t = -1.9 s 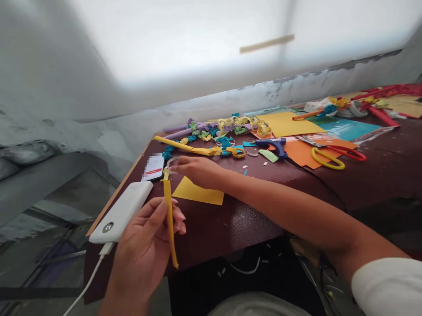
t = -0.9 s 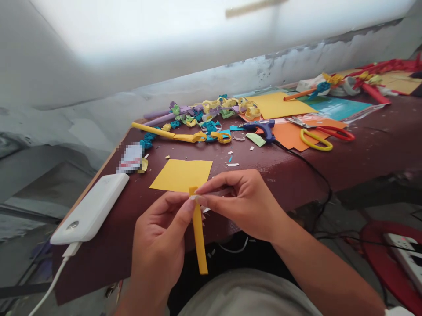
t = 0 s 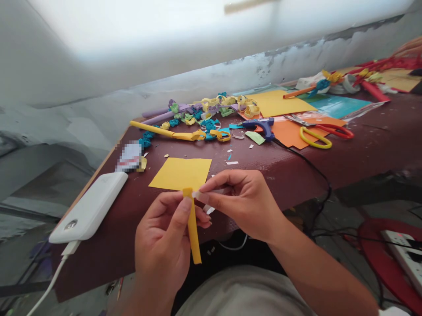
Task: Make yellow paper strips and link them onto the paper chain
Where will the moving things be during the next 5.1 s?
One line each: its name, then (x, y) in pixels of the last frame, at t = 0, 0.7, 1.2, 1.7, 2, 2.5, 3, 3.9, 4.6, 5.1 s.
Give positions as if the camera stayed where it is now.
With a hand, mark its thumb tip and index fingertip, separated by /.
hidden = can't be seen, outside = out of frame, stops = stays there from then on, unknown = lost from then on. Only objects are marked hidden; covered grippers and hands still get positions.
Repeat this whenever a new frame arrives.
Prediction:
yellow paper strip: (193, 226) (200, 233) (201, 245) (194, 236) (195, 229) (169, 230) (185, 246) (186, 205) (189, 212) (162, 222)
thin white tape roll: (216, 200) (215, 209) (214, 209) (212, 210) (226, 210) (195, 181) (165, 154) hidden (152, 173) (156, 171)
left hand: (193, 198)/(190, 197) (195, 205)/(199, 198) (199, 208)/(204, 200) (191, 205)/(195, 205) (194, 203)/(191, 202) unknown
right hand: (192, 207)/(200, 193) (194, 219)/(198, 207) (194, 217)/(194, 205) (193, 210)/(192, 204) (199, 204)/(195, 209) (195, 197)/(191, 207) (142, 126)/(124, 89) unknown

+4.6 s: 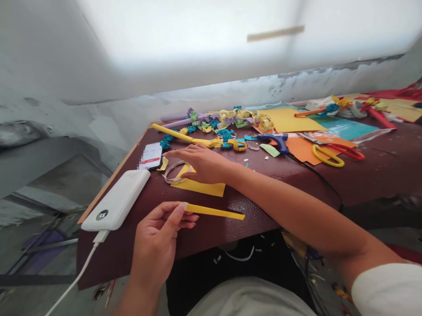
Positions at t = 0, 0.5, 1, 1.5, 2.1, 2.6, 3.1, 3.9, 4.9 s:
yellow paper strip: (214, 212) (198, 217) (215, 217) (225, 208) (230, 212) (252, 209) (255, 212) (237, 226) (237, 221)
left hand: (187, 204)/(185, 204) (198, 219)/(196, 216) (215, 216)/(213, 217) (230, 215)/(226, 210) (230, 215)/(228, 214) (235, 220)/(235, 219) (234, 228)/(235, 231) (232, 231)/(233, 234) (233, 220)/(229, 216)
right hand: (184, 171)/(165, 155) (204, 218)/(200, 217) (221, 219)/(218, 224) (234, 205)/(231, 210) (243, 209)/(236, 207) (245, 219)/(235, 216) (247, 226)/(238, 226) (249, 230)/(239, 232) (244, 222)/(238, 213)

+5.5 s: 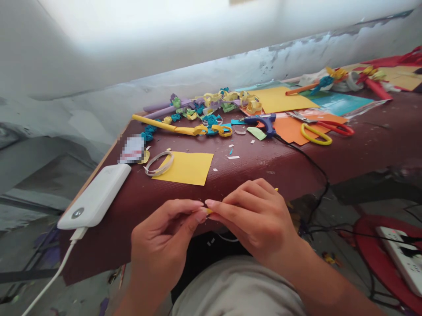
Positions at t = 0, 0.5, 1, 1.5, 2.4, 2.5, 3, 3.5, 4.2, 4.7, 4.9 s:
yellow paper strip: (210, 212) (212, 218) (210, 221) (215, 211) (231, 204) (231, 204) (231, 205) (212, 222) (242, 242) (263, 128) (241, 115)
yellow and teal paper chain with yellow handle: (193, 131) (193, 131) (193, 131) (193, 131) (193, 131) (193, 131) (193, 131) (193, 131) (193, 131) (186, 124) (190, 127)
left hand: (207, 209)/(201, 203) (200, 223)/(208, 220) (202, 230)/(207, 226) (204, 219)/(208, 220) (213, 227)/(223, 224) (214, 227)/(224, 224) (212, 232)/(222, 228) (209, 231)/(217, 234) (201, 201)/(204, 207) (236, 127)/(229, 130) (232, 133)/(228, 126)
right hand: (215, 212)/(209, 204) (223, 212)/(215, 211) (224, 215)/(217, 219) (219, 205)/(214, 203) (222, 221)/(211, 224) (224, 219)/(214, 224) (224, 220)/(216, 225) (223, 218)/(217, 222) (257, 210)/(248, 212) (258, 107)/(250, 119) (242, 96)/(241, 103)

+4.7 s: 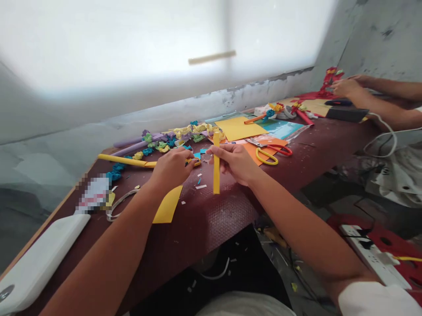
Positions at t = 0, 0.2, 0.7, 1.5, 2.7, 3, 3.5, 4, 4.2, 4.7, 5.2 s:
yellow paper strip: (216, 163) (201, 152) (197, 134) (200, 143) (190, 158) (184, 156) (184, 164) (176, 160) (178, 155) (180, 151) (187, 156)
yellow and teal paper chain with yellow handle: (152, 164) (160, 164) (161, 161) (161, 161) (160, 164) (160, 164) (161, 165) (160, 165) (160, 166) (169, 168) (175, 168)
left hand: (200, 161)/(195, 164) (201, 164)/(197, 158) (176, 147)/(174, 146) (169, 142)/(174, 145) (172, 142)/(178, 146) (174, 144)/(179, 146) (177, 147)/(181, 148) (176, 147)/(178, 147) (173, 144)/(176, 145) (176, 145)/(176, 143) (175, 151)/(178, 152)
right hand: (208, 149)/(206, 157) (198, 138)/(200, 143) (204, 123)/(201, 127) (188, 146)/(187, 141) (185, 158)/(178, 155) (185, 154)/(186, 158) (181, 159)/(183, 165) (175, 168)/(177, 167) (176, 162)/(180, 162) (180, 154)/(183, 150) (188, 152)/(186, 150)

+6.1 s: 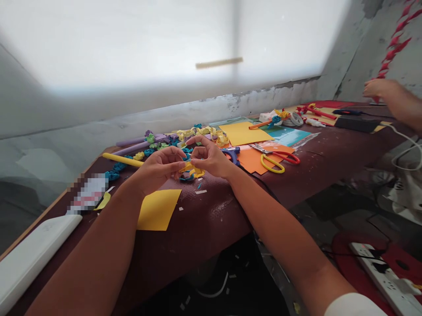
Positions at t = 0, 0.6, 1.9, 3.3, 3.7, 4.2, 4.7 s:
left hand: (186, 164)/(185, 158) (188, 164)/(187, 165) (192, 163)/(188, 170) (185, 151)/(185, 152) (188, 154)/(185, 152) (188, 155)/(187, 159) (186, 155)/(185, 158)
right hand: (190, 164)/(188, 145) (191, 163)/(189, 144) (186, 159)/(186, 150) (188, 152)/(187, 149) (187, 153)/(190, 153) stops

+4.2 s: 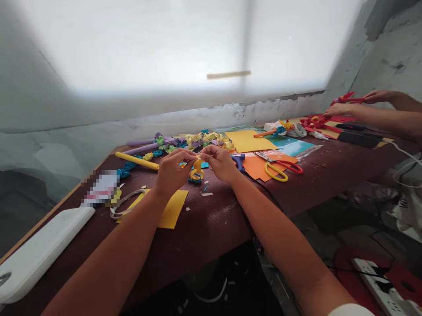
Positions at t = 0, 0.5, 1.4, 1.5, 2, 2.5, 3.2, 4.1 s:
yellow paper strip: (197, 164) (197, 165) (216, 151) (218, 151) (235, 147) (242, 145) (239, 147) (223, 152)
yellow and teal paper chain with yellow handle: (190, 176) (190, 177) (179, 168) (179, 168) (173, 156) (170, 158) (166, 155) (163, 153)
left hand: (198, 159)/(197, 162) (197, 158)/(195, 161) (171, 173)/(170, 167) (171, 173)/(170, 166) (164, 160)/(160, 157) (157, 166)/(152, 158) (150, 163)/(142, 158) (146, 160)/(137, 155)
right hand: (198, 155)/(200, 158) (196, 157)/(199, 158) (224, 134)/(225, 147) (226, 133)/(227, 147) (246, 134)/(243, 135) (248, 133)/(247, 134) (244, 136)/(245, 128) (220, 146)/(221, 146)

